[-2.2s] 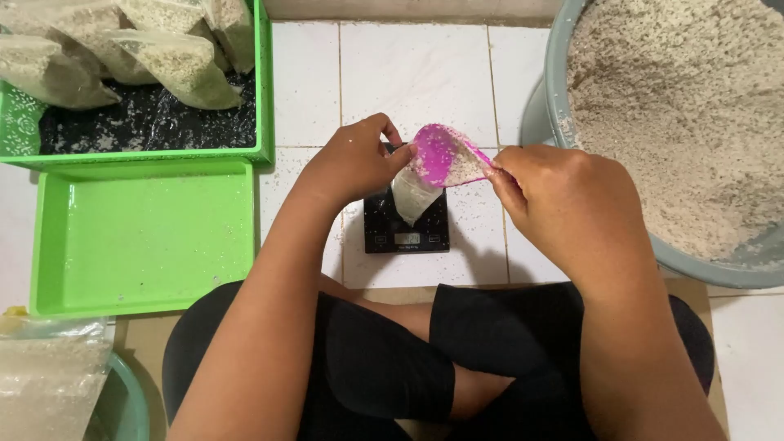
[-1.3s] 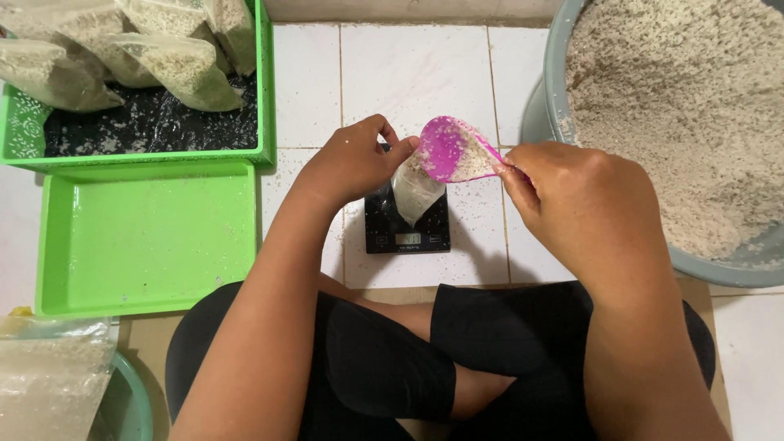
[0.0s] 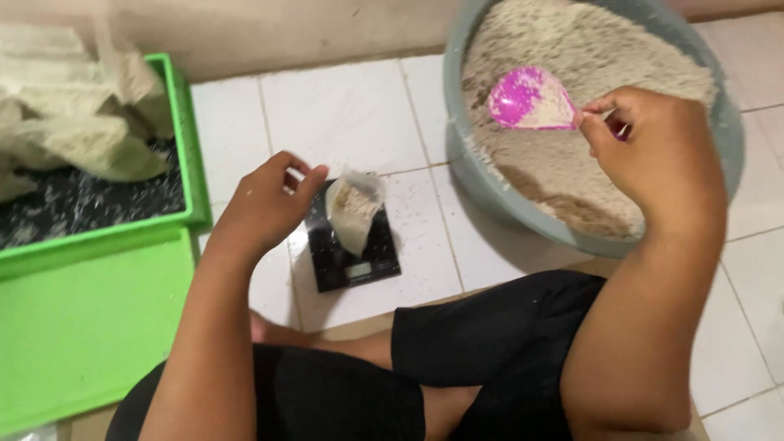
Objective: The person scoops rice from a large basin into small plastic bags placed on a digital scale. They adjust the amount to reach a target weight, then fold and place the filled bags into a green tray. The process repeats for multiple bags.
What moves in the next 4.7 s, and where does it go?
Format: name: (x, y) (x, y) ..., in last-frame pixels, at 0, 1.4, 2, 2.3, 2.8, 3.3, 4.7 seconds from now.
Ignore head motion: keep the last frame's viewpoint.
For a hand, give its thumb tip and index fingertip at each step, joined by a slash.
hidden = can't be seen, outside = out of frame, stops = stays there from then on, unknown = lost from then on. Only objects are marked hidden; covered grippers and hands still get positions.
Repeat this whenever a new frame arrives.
pink plastic scoop: (539, 102) (394, 182) (350, 204) (356, 203) (372, 192) (378, 191) (394, 183)
small clear plastic bag of rice: (354, 211) (351, 220) (351, 221) (350, 222) (345, 224) (348, 223) (349, 219)
left hand: (324, 168)/(310, 184) (341, 181)/(324, 197) (337, 199)/(329, 213) (334, 197)/(327, 216) (330, 186)/(317, 208) (336, 191)/(324, 204) (334, 190)/(324, 197)
right hand: (585, 120)/(585, 120) (445, 199)/(436, 198) (387, 207)/(395, 223) (398, 209)/(410, 229) (415, 201)/(435, 223) (422, 195)/(425, 196) (446, 185)/(444, 185)

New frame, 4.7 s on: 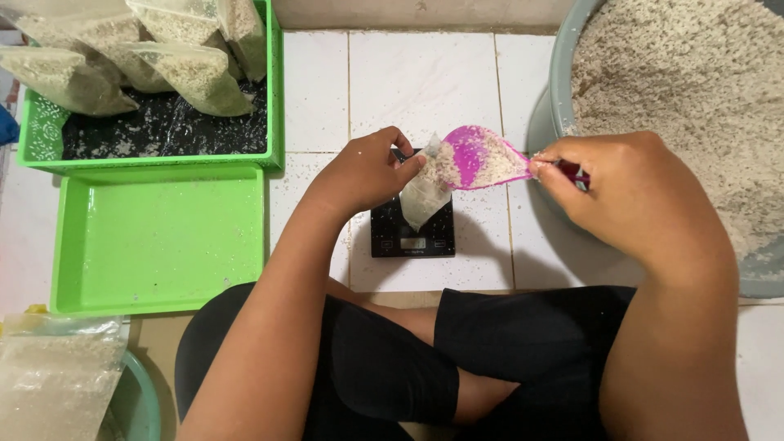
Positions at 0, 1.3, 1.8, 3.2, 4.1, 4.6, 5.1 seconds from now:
pink plastic scoop: (488, 160) (668, 154) (636, 175) stops
small clear plastic bag of rice: (425, 190) (434, 183) (430, 183) (358, 170) (428, 185) stops
left hand: (421, 157)/(407, 163) (386, 120)/(374, 136) (422, 159)/(394, 175) (338, 139)/(328, 166) (413, 163)/(393, 185) (410, 148)/(378, 180) (388, 163)/(355, 181)
right hand: (546, 171)/(542, 172) (696, 177)/(691, 163) (496, 154)/(505, 155) (403, 145)/(407, 152) (471, 160)/(479, 173) (471, 155)/(479, 174) (618, 199)/(658, 230)

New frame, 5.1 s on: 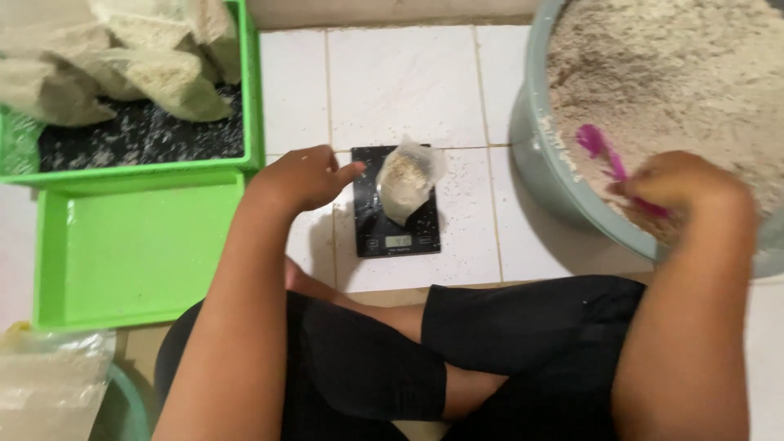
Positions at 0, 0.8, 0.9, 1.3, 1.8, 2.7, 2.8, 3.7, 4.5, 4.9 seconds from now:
pink plastic scoop: (610, 162) (638, 138) (659, 118) (666, 110) (499, 127) (409, 179) (410, 178) (456, 162) (719, 87) (704, 82)
left hand: (363, 163)/(332, 183) (358, 156)/(341, 185) (357, 145)/(345, 173) (372, 128)/(356, 155) (400, 170)/(380, 185) (396, 168)/(375, 202) (392, 165)/(374, 190) (386, 158)/(369, 178) (353, 126)/(348, 137) (357, 127)/(353, 141)
right hand: (599, 187)/(640, 217) (644, 161)/(660, 168) (667, 153)/(677, 148) (695, 135)/(691, 144) (552, 163)/(547, 145) (436, 189)/(442, 192) (446, 189)/(448, 193) (508, 184)/(503, 184) (753, 139)/(743, 119) (726, 131)/(722, 118)

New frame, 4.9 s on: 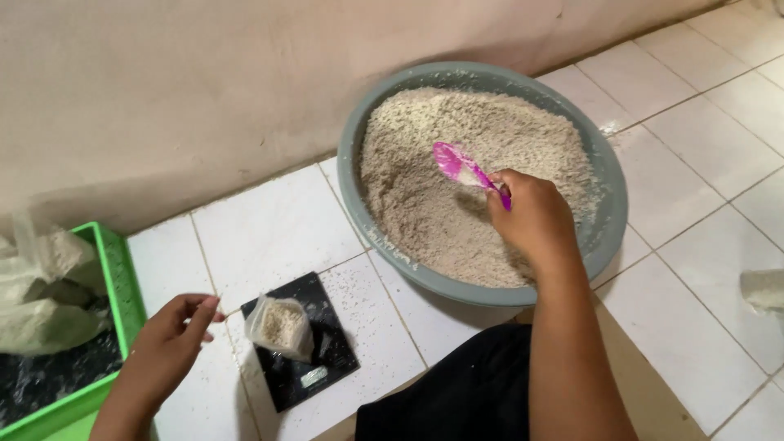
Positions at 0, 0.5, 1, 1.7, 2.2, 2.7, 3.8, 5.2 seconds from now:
pink plastic scoop: (463, 167) (291, 316) (271, 321) (278, 320) (287, 313) (295, 300) (339, 252) (510, 219)
left hand: (212, 301)/(219, 311) (257, 332)/(254, 344) (270, 317)/(273, 335) (248, 321)/(251, 330) (238, 320)/(240, 326) (196, 306)/(221, 311) (191, 304)/(192, 335) (209, 318)/(218, 311)
right hand: (491, 195)/(488, 185) (339, 326)/(339, 320) (306, 322)/(314, 335) (321, 322)/(324, 320) (331, 313)/(338, 324) (342, 304)/(338, 299) (395, 262)/(387, 252) (538, 224)/(546, 229)

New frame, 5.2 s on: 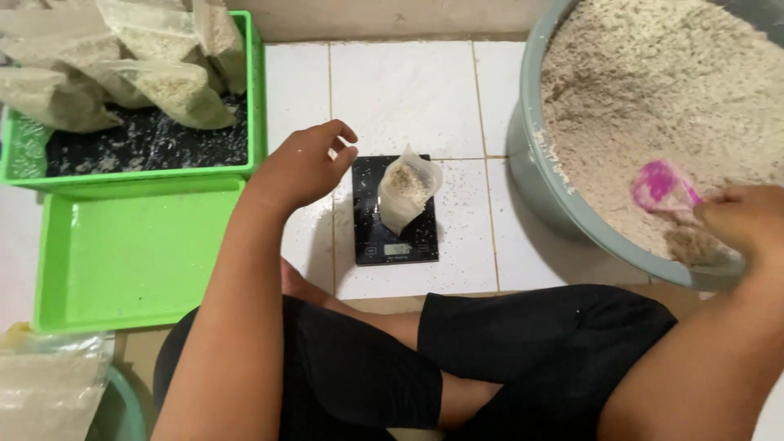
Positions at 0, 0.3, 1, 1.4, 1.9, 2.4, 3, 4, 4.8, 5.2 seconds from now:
pink plastic scoop: (668, 190) (618, 199) (625, 159) (604, 138) (441, 172) (422, 180) (422, 169) (494, 164) (582, 176) (622, 159)
small clear plastic bag of rice: (407, 189) (407, 189) (407, 189) (407, 189) (396, 203) (403, 201) (404, 198) (403, 191) stops
left hand: (351, 150)/(354, 148) (353, 157)/(353, 151) (356, 153)/(354, 155) (390, 159)/(364, 175) (384, 166)/(370, 181) (387, 177)/(380, 182) (379, 180)/(373, 183) (374, 142)/(354, 142) (341, 150)/(314, 157) (341, 155)/(319, 165)
right hand: (701, 209)/(706, 217) (635, 218)/(648, 229) (660, 178)/(649, 188) (660, 163)/(646, 181) (491, 187)/(491, 203) (468, 178)/(505, 199) (510, 179)/(495, 213) (556, 188)/(548, 176) (606, 183)/(604, 185) (661, 179)/(651, 194)

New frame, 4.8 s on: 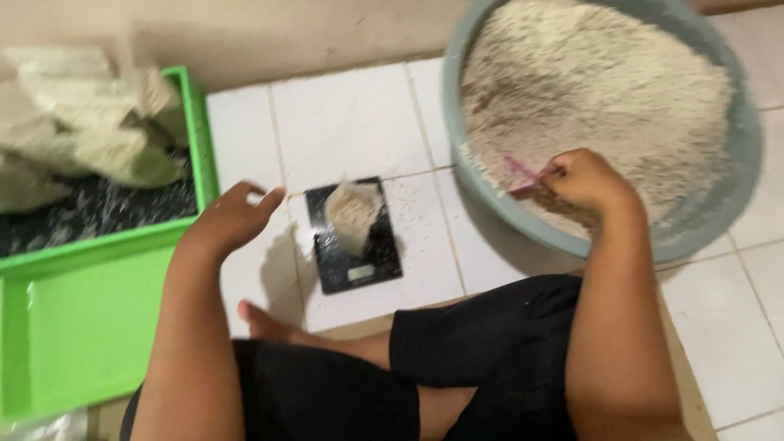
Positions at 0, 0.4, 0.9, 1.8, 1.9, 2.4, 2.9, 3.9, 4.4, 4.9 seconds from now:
pink plastic scoop: (522, 174) (550, 155) (557, 132) (367, 201) (363, 205) (370, 202) (369, 202) (476, 135) (420, 168) (383, 190)
small clear plastic bag of rice: (354, 214) (354, 214) (354, 214) (350, 225) (349, 225) (346, 226) (343, 227) (340, 221) (340, 221) (343, 232)
left hand: (283, 189)/(262, 198) (284, 194)/(267, 205) (288, 187)/(276, 207) (324, 208)/(320, 203) (319, 208)/(323, 200) (326, 208)/(327, 196) (328, 207)/(325, 195) (290, 171)/(284, 178) (314, 189)/(332, 173) (330, 214)/(354, 199)
right hand: (544, 178)/(544, 179) (586, 169)/(581, 183) (605, 153)/(596, 160) (413, 211)/(435, 233) (408, 217)/(427, 236) (413, 213)/(441, 241) (419, 212)/(437, 242) (532, 148)/(527, 148) (474, 182)/(466, 175) (429, 200)/(426, 197)

